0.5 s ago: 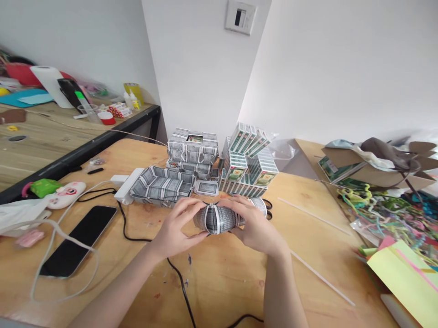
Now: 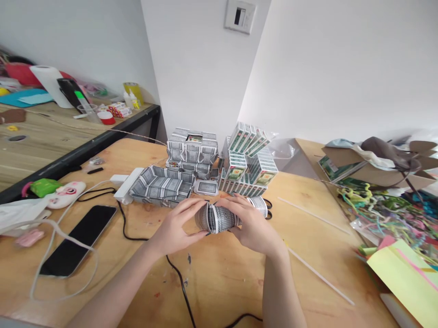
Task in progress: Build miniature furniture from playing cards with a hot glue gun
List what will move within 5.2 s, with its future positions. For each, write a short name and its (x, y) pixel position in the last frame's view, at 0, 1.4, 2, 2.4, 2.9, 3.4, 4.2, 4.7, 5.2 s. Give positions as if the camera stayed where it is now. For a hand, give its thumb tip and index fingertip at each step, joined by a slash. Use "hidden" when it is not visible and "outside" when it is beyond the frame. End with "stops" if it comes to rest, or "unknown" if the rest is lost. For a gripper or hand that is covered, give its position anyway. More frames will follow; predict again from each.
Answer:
curved playing-card structure: (229, 216) (232, 213) (235, 209) (236, 209) (234, 210) (225, 211) (227, 213) (227, 219) (222, 225)
yellow hot glue gun: hidden (284, 241) (284, 241) (284, 241) (284, 241) (284, 241) (276, 242) (295, 242) (230, 190)
left hand: (204, 229)/(207, 203) (204, 230)/(207, 206) (203, 229)/(207, 207) (204, 229)/(207, 208) (204, 231)/(209, 209) (201, 229)/(202, 203) (201, 210)/(198, 204) (201, 210)/(204, 207) (202, 212)/(206, 213)
right hand: (237, 225)/(214, 206) (238, 224)/(212, 209) (240, 223)/(211, 210) (240, 223)/(213, 210) (240, 223)/(213, 210) (234, 217)/(215, 202) (267, 245)/(279, 255) (285, 247)/(288, 250) (229, 198)/(236, 198)

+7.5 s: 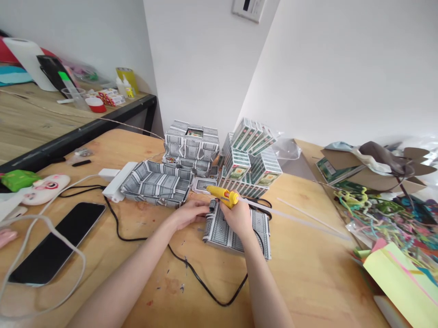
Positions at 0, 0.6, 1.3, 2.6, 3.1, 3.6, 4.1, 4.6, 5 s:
yellow hot glue gun: (224, 196) (225, 196) (224, 196) (236, 192) (241, 201) (236, 195) (233, 192) stops
right hand: (224, 202)/(225, 200) (224, 203)/(223, 202) (223, 203)/(222, 205) (228, 197)/(226, 199) (238, 209)/(238, 207) (233, 205)/(237, 207) (230, 204)/(238, 207) (229, 204)/(239, 205) (229, 201)/(239, 199)

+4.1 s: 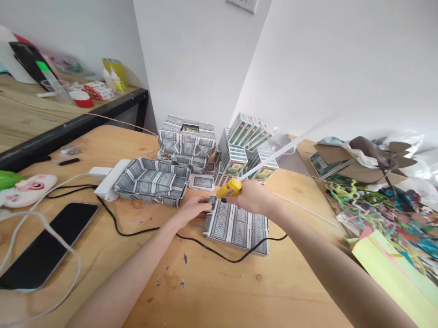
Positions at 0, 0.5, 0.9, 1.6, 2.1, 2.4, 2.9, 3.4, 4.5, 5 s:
yellow hot glue gun: (230, 188) (229, 186) (229, 185) (230, 185) (231, 184) (232, 185) (231, 187) (230, 187) (230, 194) (229, 197)
right hand: (228, 199)/(235, 202) (227, 199)/(236, 200) (227, 196)/(236, 194) (228, 198)/(238, 199) (228, 194)/(237, 195) (228, 197)/(238, 197) (227, 198)/(237, 201) (226, 200)/(236, 200) (226, 206)/(233, 202) (226, 208)/(235, 207)

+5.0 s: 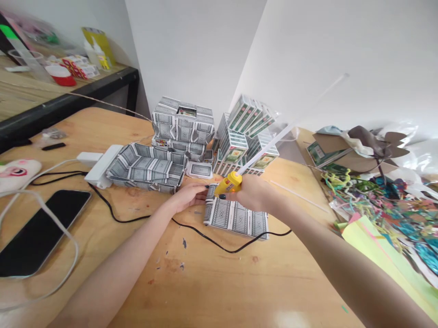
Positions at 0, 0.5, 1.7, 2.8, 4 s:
yellow hot glue gun: (229, 184) (230, 187) (289, 224) (285, 224) (285, 224)
right hand: (226, 195)/(234, 194) (227, 199)/(234, 198) (283, 220)/(283, 220) (208, 215)/(223, 183) (207, 214)/(223, 184)

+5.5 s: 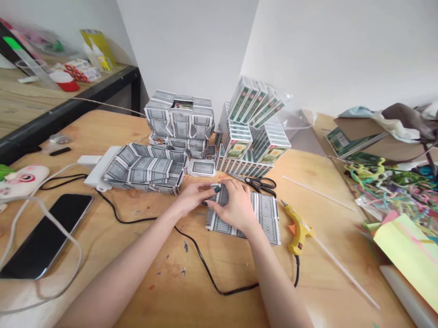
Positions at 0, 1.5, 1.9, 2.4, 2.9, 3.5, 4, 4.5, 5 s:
curved playing-card structure: (243, 214) (244, 215) (244, 214) (241, 216) (237, 203) (239, 208) (232, 203) (233, 194) (232, 196)
left hand: (219, 191)/(219, 187) (219, 188)/(216, 188) (219, 189)/(215, 185) (228, 219)/(226, 173) (230, 223)/(233, 185) (228, 226)/(231, 198) (222, 220)/(225, 191) (205, 204)/(212, 178) (199, 202)/(206, 179)
right hand: (208, 202)/(218, 184) (219, 197)/(220, 187) (218, 199)/(219, 184) (248, 222)/(249, 189) (248, 216)/(252, 191) (247, 224)/(241, 194) (239, 219)/(237, 186) (251, 209)/(251, 181) (251, 208)/(255, 174)

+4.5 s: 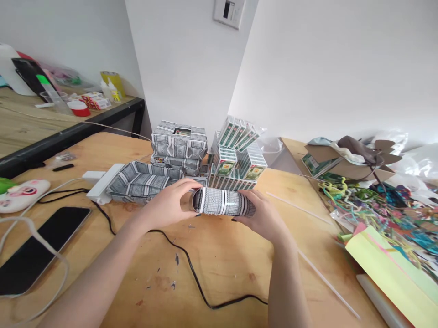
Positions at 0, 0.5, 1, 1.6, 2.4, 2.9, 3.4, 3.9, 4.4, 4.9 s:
left hand: (199, 210)/(205, 188) (194, 210)/(200, 190) (203, 217)/(212, 188) (205, 219)/(214, 184) (205, 223)/(212, 203) (206, 221)/(213, 196) (206, 212)/(210, 190) (205, 209)/(208, 187) (203, 209)/(209, 186) (202, 211)/(208, 190)
right hand: (237, 217)/(237, 192) (237, 216)/(240, 187) (232, 216)/(229, 195) (235, 213)/(230, 193) (238, 213)/(228, 196) (237, 212)/(230, 195) (239, 209)/(233, 191) (241, 208)/(236, 190) (241, 207)/(236, 190) (239, 209)/(235, 193)

